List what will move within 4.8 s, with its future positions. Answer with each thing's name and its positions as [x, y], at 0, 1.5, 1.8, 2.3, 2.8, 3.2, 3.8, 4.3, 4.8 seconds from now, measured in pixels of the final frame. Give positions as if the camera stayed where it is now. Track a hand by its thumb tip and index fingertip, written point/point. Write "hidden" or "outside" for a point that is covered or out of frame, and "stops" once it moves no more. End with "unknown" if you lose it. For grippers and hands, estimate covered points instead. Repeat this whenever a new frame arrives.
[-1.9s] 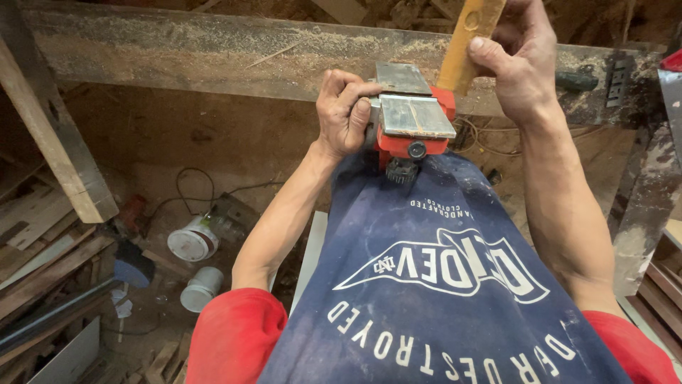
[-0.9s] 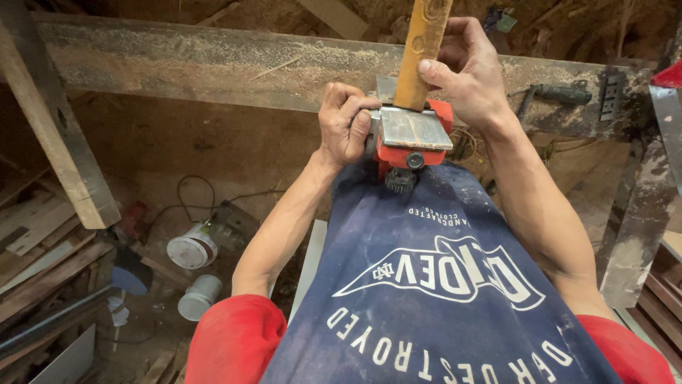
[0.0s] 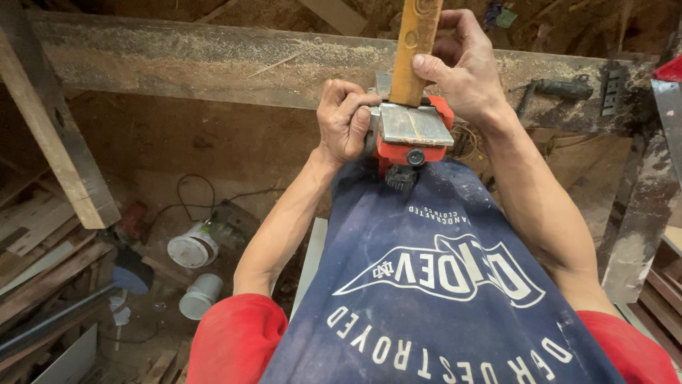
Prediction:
yellow wooden block: [419, 34] [446, 12] [422, 19] [430, 19] [454, 21] [478, 40] [472, 50] [465, 47] [468, 45]
right hand: [416, 60]/[432, 24] [444, 18]/outside [418, 40]/[439, 1] [424, 38]/outside [448, 49]/[469, 10] [471, 64]/[493, 31] [474, 69]/[496, 35] [465, 62]/[486, 29] [462, 63]/[481, 25]

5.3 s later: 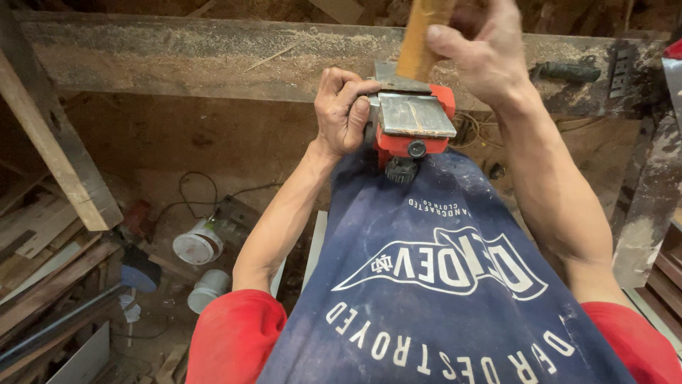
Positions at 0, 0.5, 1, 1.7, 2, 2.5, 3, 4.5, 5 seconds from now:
yellow wooden block: [428, 21] [416, 15] [409, 22] [408, 25] [417, 17] outside outside [442, 2] outside
right hand: [432, 32]/outside [417, 30]/outside [409, 47]/[421, 2] [407, 47]/[418, 0] [414, 37]/outside [458, 28]/outside [473, 31]/[490, 2] [455, 5]/outside [449, 9]/outside

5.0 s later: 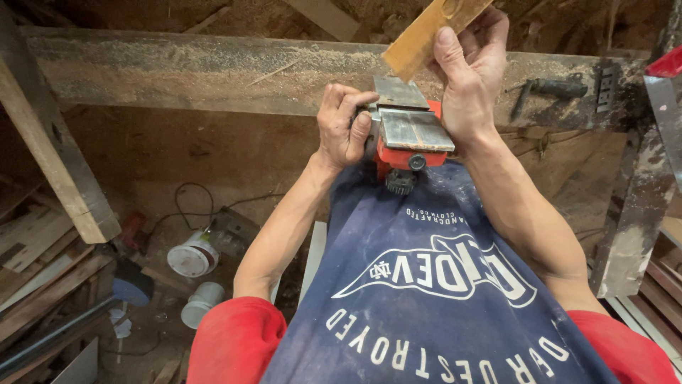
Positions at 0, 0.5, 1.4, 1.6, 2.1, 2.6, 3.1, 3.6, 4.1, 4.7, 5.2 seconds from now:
yellow wooden block: [442, 21] [422, 37] [412, 41] [429, 20] [546, 1] [513, 1] [414, 34] [418, 35] [413, 34] outside [472, 23]
right hand: [446, 33]/[467, 7] [419, 63]/[433, 32] [413, 62]/[426, 29] [426, 50]/[439, 19] [543, 15]/[522, 9] [528, 1]/outside [413, 64]/[425, 30] [413, 64]/[427, 31] [412, 63]/[426, 30] outside [470, 56]/[482, 30]

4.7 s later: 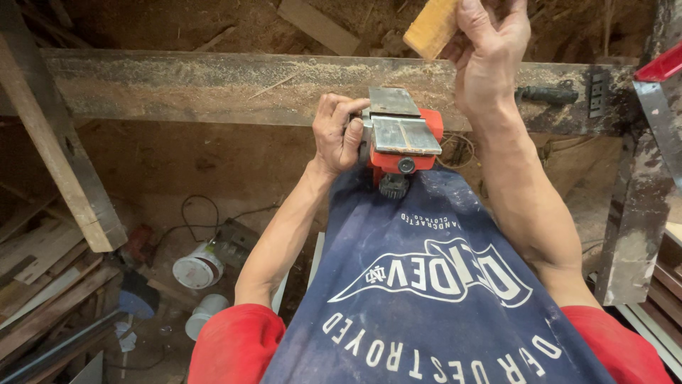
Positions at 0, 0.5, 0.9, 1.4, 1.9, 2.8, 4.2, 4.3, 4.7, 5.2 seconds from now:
red electric hand planer: [401, 133] [400, 132] [401, 134] [403, 137] [397, 136] [387, 186] [308, 78] stops
yellow wooden block: [448, 11] [461, 34] [521, 30] [513, 14] [472, 60] [472, 78] stops
dark green-handled T-wrench: [545, 95] [545, 95] [545, 95] [545, 95] [545, 95] [540, 107] [353, 96] [346, 101] [335, 108] [328, 105]
left hand: [362, 119]/[366, 102] [360, 119]/[366, 103] [352, 120]/[360, 108] [330, 121]/[340, 121] [349, 108]/[381, 119] [381, 215]/[332, 172] [299, 102]/[277, 80] stops
right hand: outside [459, 64]/[470, 41] [498, 60]/[497, 47] [485, 61]/[495, 44] [463, 105]/[477, 85] [547, 89]/[553, 67] [366, 95]/[363, 80] [362, 96]/[355, 82] [355, 101]/[344, 89] [342, 99]/[336, 95]

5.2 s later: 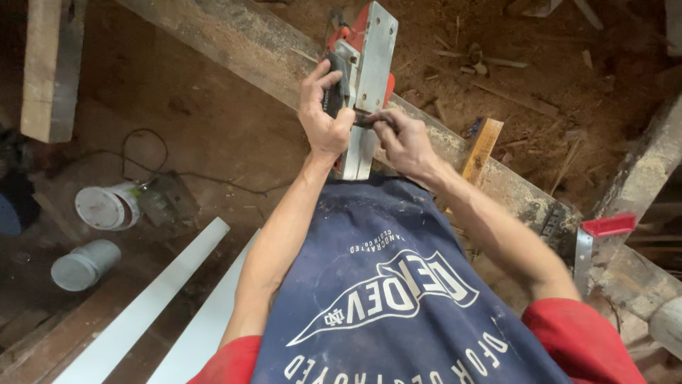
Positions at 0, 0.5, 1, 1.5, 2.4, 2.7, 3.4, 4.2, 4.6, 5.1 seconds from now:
dark green-handled T-wrench: [380, 122] [385, 122] [390, 107] [383, 112] [390, 101] [365, 114] [369, 128] [378, 123] [392, 130] [410, 116]
left hand: [342, 108]/[338, 77] [344, 105]/[338, 74] [345, 103]/[339, 73] [340, 100]/[338, 66] [338, 99]/[339, 64] [339, 102]/[338, 66] [345, 94]/[342, 59] stops
right hand: [380, 123]/[376, 117] [389, 131]/[386, 112] [390, 127]/[368, 122] [369, 125]/[369, 119] [371, 126]/[356, 113] [357, 121]/[358, 111] [374, 131]/[371, 122] [369, 123]/[376, 121] [384, 138]/[386, 122] [382, 135]/[375, 124]

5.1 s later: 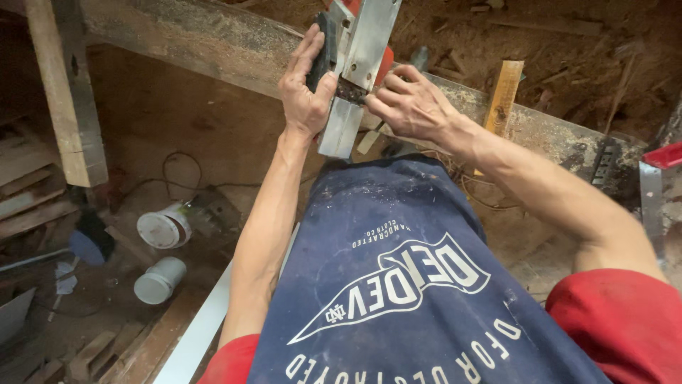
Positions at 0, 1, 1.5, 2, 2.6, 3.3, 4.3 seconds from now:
red electric hand planer: [356, 64] [345, 55] [340, 58] [342, 55] stops
dark green-handled T-wrench: [403, 81] [388, 82] [364, 102] [365, 100] [357, 100] [383, 68] [381, 65]
left hand: [329, 76]/[320, 35] [329, 71]/[320, 35] [330, 72]/[321, 35] [328, 73]/[320, 38] [328, 72]/[322, 38] [329, 73]/[322, 39] [329, 77]/[317, 50]
right hand: [382, 107]/[371, 98] [365, 104]/[364, 99] [359, 105]/[348, 95] [353, 103]/[357, 97] [346, 108]/[340, 91] [356, 110]/[343, 95] [351, 109]/[353, 99]

